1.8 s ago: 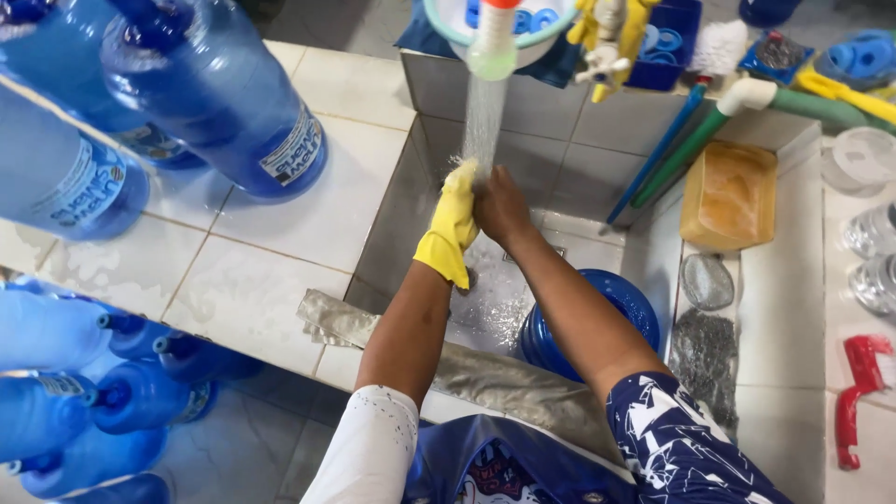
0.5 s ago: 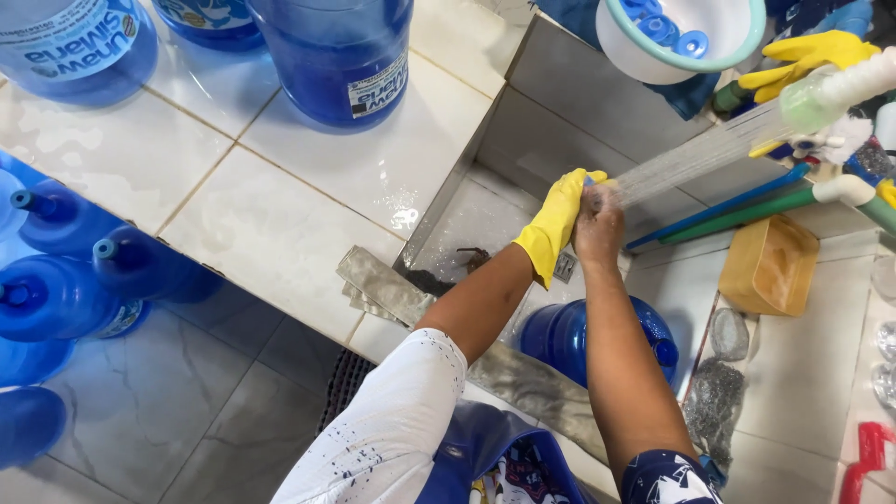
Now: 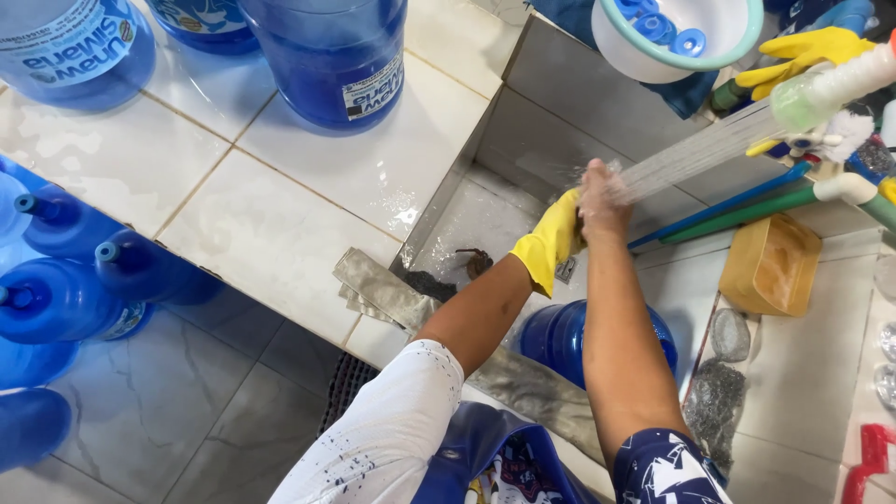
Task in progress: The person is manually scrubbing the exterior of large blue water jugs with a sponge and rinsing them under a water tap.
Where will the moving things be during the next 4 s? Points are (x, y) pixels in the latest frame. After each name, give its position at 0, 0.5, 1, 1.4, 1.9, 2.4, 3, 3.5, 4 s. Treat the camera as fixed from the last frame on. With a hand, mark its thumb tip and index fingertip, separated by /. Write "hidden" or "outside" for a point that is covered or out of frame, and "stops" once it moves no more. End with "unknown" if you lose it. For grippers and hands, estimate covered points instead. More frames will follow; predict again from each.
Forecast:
small blue bottle cap: (590, 203) (592, 216) (570, 197) (588, 210) (587, 202) (550, 236) (580, 257) (597, 249) hidden
left hand: (580, 167)/(578, 174) (586, 179)/(582, 184) (571, 169)/(583, 190) (608, 195)/(615, 186) (598, 208)/(614, 195) (546, 216)/(565, 231) (537, 236)/(562, 258) (486, 219)/(523, 216) (493, 195)/(528, 193)
right hand: (593, 165)/(586, 179) (582, 220)/(590, 216) (582, 198)/(585, 201) (740, 169)/(829, 145) unknown

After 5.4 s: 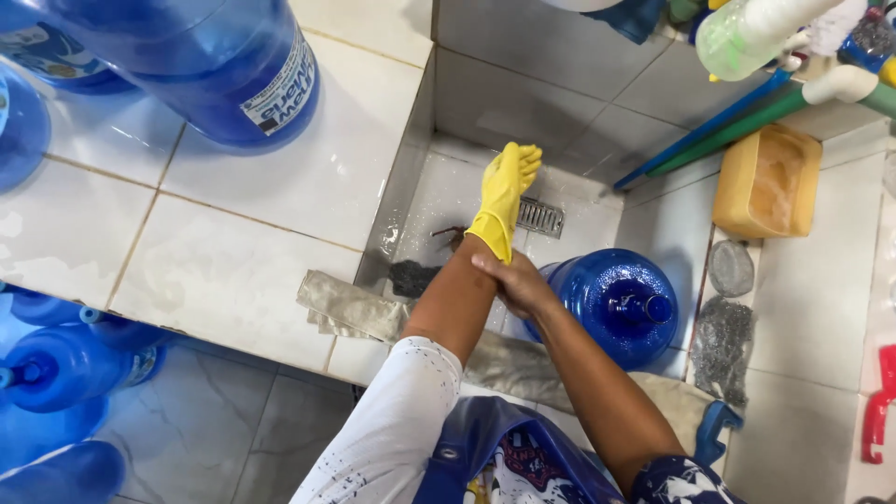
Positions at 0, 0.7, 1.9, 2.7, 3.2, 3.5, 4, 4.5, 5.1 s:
large blue water jug: (610, 308) (620, 308) (556, 283) (545, 254) (550, 276) (545, 269) (552, 267) (555, 239) (564, 235)
long blue-handled bottle brush: (721, 120) (695, 142) (731, 355) (607, 299) (608, 425) (685, 442) (606, 352) (611, 372) (609, 358)
left hand: (511, 143)/(533, 149) (674, 329)/(661, 308) (567, 277)/(577, 302) (585, 249)/(591, 266) (599, 295)/(595, 310) (583, 297)/(588, 325) (605, 328)/(586, 330) (604, 315)/(590, 318) (600, 311)/(586, 312)
right hand: (472, 256)/(474, 245) (727, 102)/(751, 99) (730, 344)/(729, 345) (610, 300)/(629, 323) (582, 375)/(610, 372) (671, 445)/(678, 440) (611, 364)/(614, 358) (612, 394)/(619, 398) (608, 386)/(607, 370)

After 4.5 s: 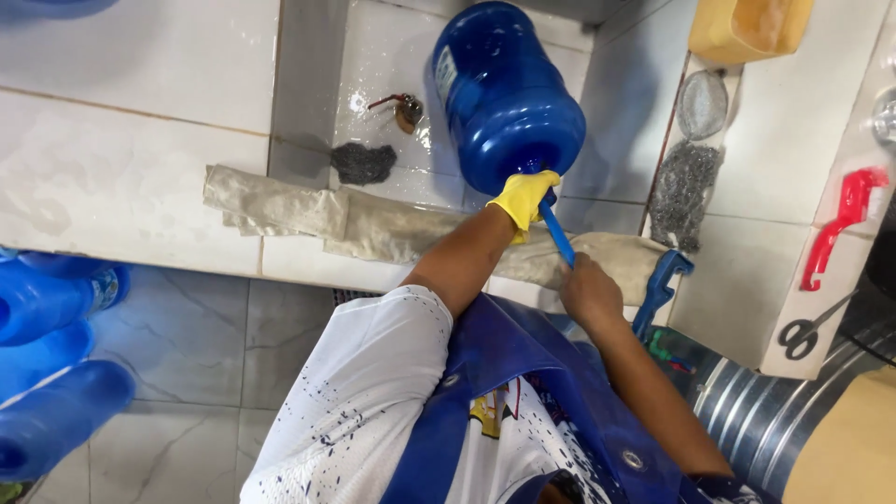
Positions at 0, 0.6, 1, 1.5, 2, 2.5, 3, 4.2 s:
large blue water jug: (507, 101) (520, 94) (511, 87) (501, 79) (489, 72) (495, 65) (481, 49) (506, 91)
long blue-handled bottle brush: (563, 245) (557, 232) (546, 245) (541, 240) (536, 246) (530, 235) (532, 242) (566, 263)
left hand: (561, 184)/(548, 189) (559, 180)/(545, 182) (547, 175)/(540, 175) (543, 163)/(536, 164) (528, 155)/(522, 157) (533, 157)/(519, 157) (522, 136)/(514, 139) (557, 122)/(561, 140)
right hand: (568, 266)/(576, 268) (560, 259)/(561, 242) (552, 264)/(549, 250) (548, 277)/(549, 255) (542, 293)/(544, 269) (527, 275)/(532, 255) (541, 312)/(543, 285) (553, 258)/(551, 264)

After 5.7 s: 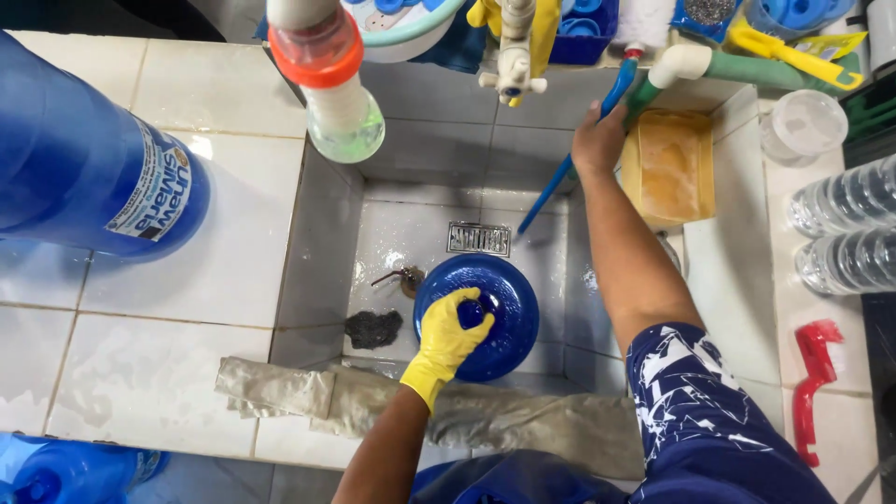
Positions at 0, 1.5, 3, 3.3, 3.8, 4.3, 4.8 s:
large blue water jug: (477, 315) (464, 322) (506, 310) (494, 282) (442, 286) (437, 290) (422, 274)
long blue-handled bottle brush: (595, 123) (562, 152) stops
left hand: (491, 316)/(476, 291) (325, 304)/(340, 286) (445, 261)/(437, 246) (441, 279)/(434, 267) (419, 270)/(397, 239) (405, 267)/(386, 245) (393, 248)/(377, 224)
right hand: (593, 106)/(610, 108) (565, 255)/(551, 260) (562, 300)/(569, 321) (536, 263)/(539, 286) (510, 192)/(558, 159) (533, 69)/(538, 19) (442, 13)/(435, 29)

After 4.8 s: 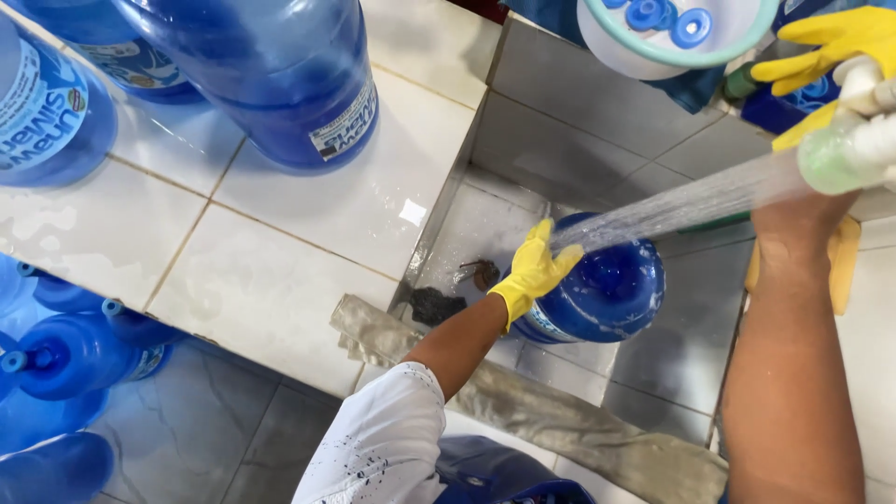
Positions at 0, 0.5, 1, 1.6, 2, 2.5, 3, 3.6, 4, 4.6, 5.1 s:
large blue water jug: (591, 280) (583, 265) (603, 329) (671, 377) (701, 394) (704, 395) (702, 382) (682, 372) (664, 369) (671, 368) (689, 388)
grey mesh scouring pad: (751, 419) (751, 419) (751, 419) (751, 419) (758, 398) (772, 390) (823, 288) (701, 339) (657, 315) (683, 318) (662, 329)
left hand: (581, 247)/(549, 217) (566, 232)/(546, 214) (609, 306)/(578, 266) (667, 367)/(620, 320) (692, 373)/(641, 349) (694, 379)/(660, 316) (703, 346)/(673, 306) (670, 309)/(659, 302) (617, 318)/(626, 295) (666, 305)/(634, 298) (690, 372)/(657, 328)
right hand: (862, 71)/(833, 80) (824, 158)/(809, 157) (659, 321)/(681, 323) (736, 386)/(751, 373) (733, 421)/(755, 401) (776, 416)/(794, 392) (841, 304)/(859, 288) (720, 358)/(734, 323) (649, 323)/(658, 314) (670, 339)/(684, 310) (680, 306)/(682, 307)

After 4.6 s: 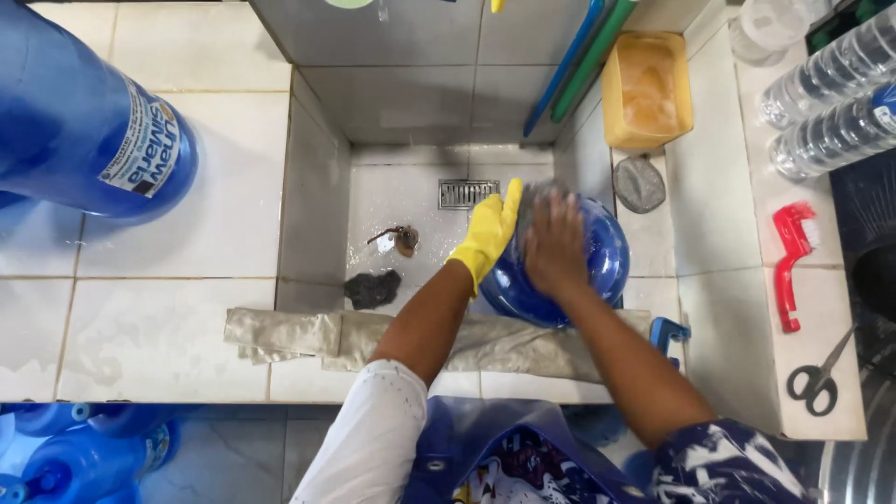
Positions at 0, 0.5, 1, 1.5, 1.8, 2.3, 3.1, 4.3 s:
grey mesh scouring pad: (543, 207) (543, 226) (526, 210) (544, 205) (550, 228) (528, 207) (560, 250) (542, 211)
left hand: (523, 202)/(506, 209) (549, 254)/(517, 227) (549, 257)/(508, 215) (544, 273)/(505, 234) (531, 212)/(515, 206) (502, 236)/(497, 217) (546, 207)/(532, 199) (503, 238)/(500, 247)
right hand: (534, 232)/(538, 200) (543, 198)/(551, 198) (515, 218)/(519, 220) (540, 201)/(540, 202) (544, 239)/(548, 207) (521, 222)/(520, 202) (544, 254)/(554, 218) (538, 214)/(540, 182)

